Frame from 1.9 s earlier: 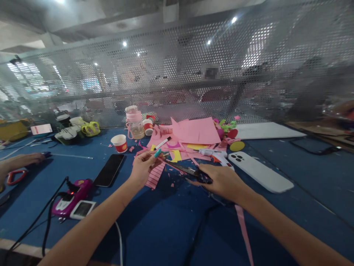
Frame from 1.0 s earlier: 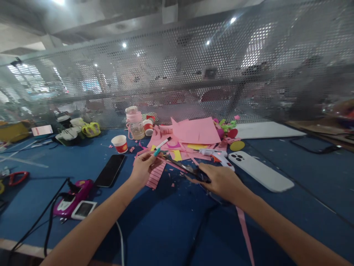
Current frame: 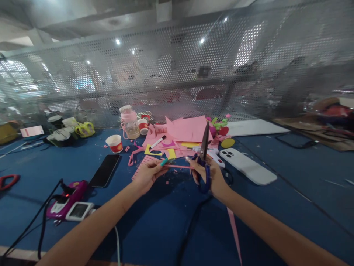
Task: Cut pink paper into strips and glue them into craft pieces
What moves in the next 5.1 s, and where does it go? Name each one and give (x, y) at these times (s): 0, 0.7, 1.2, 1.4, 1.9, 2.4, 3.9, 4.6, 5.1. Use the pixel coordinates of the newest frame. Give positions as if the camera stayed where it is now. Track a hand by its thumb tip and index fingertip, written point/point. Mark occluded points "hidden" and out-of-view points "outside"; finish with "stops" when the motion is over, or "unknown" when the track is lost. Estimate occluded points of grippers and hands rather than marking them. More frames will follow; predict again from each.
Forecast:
blue-handled scissors: (202, 160) (200, 163) (200, 163) (199, 164) (200, 164) (208, 160) (185, 176) (191, 176) (190, 177)
narrow pink paper strip: (178, 167) (176, 169) (177, 172) (176, 173) (173, 169) (181, 161) (162, 167) (171, 173) (170, 173)
left hand: (166, 163)/(164, 162) (166, 169)/(168, 161) (167, 172)/(170, 169) (166, 171)/(169, 170) (159, 163)/(161, 163) (138, 149)/(142, 157) (167, 167)/(156, 151) (166, 165)/(158, 151) (166, 166)/(159, 154)
right hand: (186, 160)/(196, 163) (184, 166)/(193, 168) (182, 164)/(193, 170) (181, 165)/(191, 170) (182, 164)/(191, 171) (191, 160)/(198, 169) (180, 179)/(188, 176) (184, 177)/(192, 178) (183, 178)/(189, 178)

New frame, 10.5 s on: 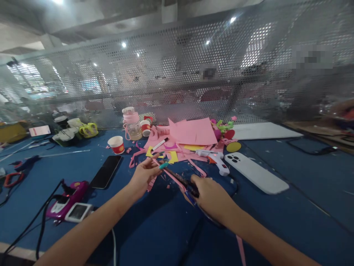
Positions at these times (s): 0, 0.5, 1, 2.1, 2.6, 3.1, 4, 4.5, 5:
blue-handled scissors: (188, 185) (188, 184) (188, 183) (187, 184) (198, 169) (207, 161) (210, 155) (207, 162) (207, 162)
narrow pink paper strip: (170, 176) (170, 175) (168, 174) (166, 172) (157, 179) (157, 170) (156, 139) (164, 150) (169, 152)
left hand: (162, 167)/(159, 153) (161, 167)/(159, 153) (161, 165)/(160, 154) (157, 161)/(155, 150) (158, 159)/(157, 155) (165, 168)/(165, 162) (144, 144)/(150, 140) (148, 151)/(156, 147) (149, 154)/(158, 150)
right hand: (186, 189)/(191, 189) (185, 187)/(192, 187) (186, 187)/(192, 185) (185, 186)/(193, 191) (192, 169)/(199, 177) (198, 160)/(204, 169) (207, 167)/(216, 167) (205, 173)/(211, 173) (203, 173)/(209, 173)

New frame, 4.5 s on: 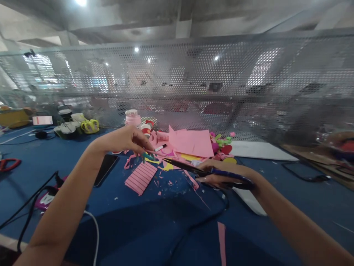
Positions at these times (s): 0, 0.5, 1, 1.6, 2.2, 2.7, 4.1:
blue-handled scissors: (201, 173) (201, 173) (200, 173) (198, 174) (198, 174) (200, 173) (188, 181)
narrow pink paper strip: (160, 156) (165, 158) (167, 159) (167, 161) (166, 160) (166, 157) (160, 181)
left hand: (145, 154)/(154, 152) (146, 157)/(155, 155) (146, 157)/(155, 156) (146, 157)/(154, 156) (146, 157)/(154, 156) (147, 154)/(155, 149) (164, 182)/(160, 176)
right hand: (197, 183)/(204, 184) (196, 183)/(202, 185) (194, 181)/(200, 184) (194, 184)/(197, 185) (193, 183)/(202, 185) (193, 182)/(200, 183) (185, 183)/(191, 184)

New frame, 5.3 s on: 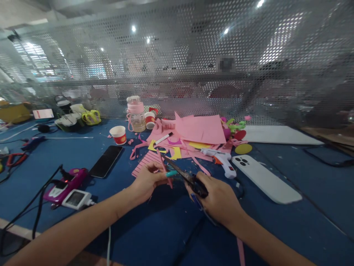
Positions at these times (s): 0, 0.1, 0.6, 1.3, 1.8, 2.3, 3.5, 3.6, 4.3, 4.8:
blue-handled scissors: (192, 183) (193, 182) (195, 181) (201, 175) (198, 174) (199, 173) (197, 174) (197, 174) (196, 175) (194, 175)
narrow pink paper strip: (165, 170) (165, 170) (166, 171) (167, 167) (170, 162) (170, 162) stops
left hand: (173, 173)/(162, 173) (173, 174)/(162, 172) (173, 174)/(163, 171) (165, 162)/(158, 157) (160, 156)/(155, 156) (159, 156)/(156, 157) (159, 156)/(156, 157) (160, 156)/(156, 156) (161, 157)/(156, 158) (163, 158)/(157, 159)
right hand: (187, 183)/(196, 187) (187, 184)/(195, 188) (189, 183)/(198, 190) (192, 176)/(203, 183) (197, 175)/(204, 174) (199, 175)/(207, 174) (199, 176)/(206, 176) (198, 176)/(206, 175) (198, 177)/(205, 175) (195, 177)/(203, 177)

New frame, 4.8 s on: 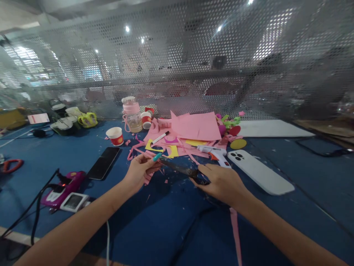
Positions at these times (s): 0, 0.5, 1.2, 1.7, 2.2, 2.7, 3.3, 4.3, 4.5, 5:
blue-handled scissors: (191, 173) (190, 173) (195, 171) (197, 165) (198, 168) (200, 162) (198, 164) (196, 167) stops
narrow pink paper strip: (166, 163) (166, 165) (163, 163) (175, 168) (173, 168) (163, 155) stops
left hand: (159, 158)/(153, 159) (160, 159)/(153, 160) (158, 158)/(156, 154) (170, 166)/(169, 166) (168, 163)/(167, 165) (151, 149)/(148, 148) stops
right hand: (192, 175)/(200, 174) (190, 174)/(197, 171) (192, 172)/(201, 172) (188, 165)/(191, 181) (185, 167)/(189, 183) (196, 166)/(204, 166) (197, 168)/(205, 163) (198, 169)/(204, 167) (196, 170)/(204, 167) (195, 171)/(204, 169)

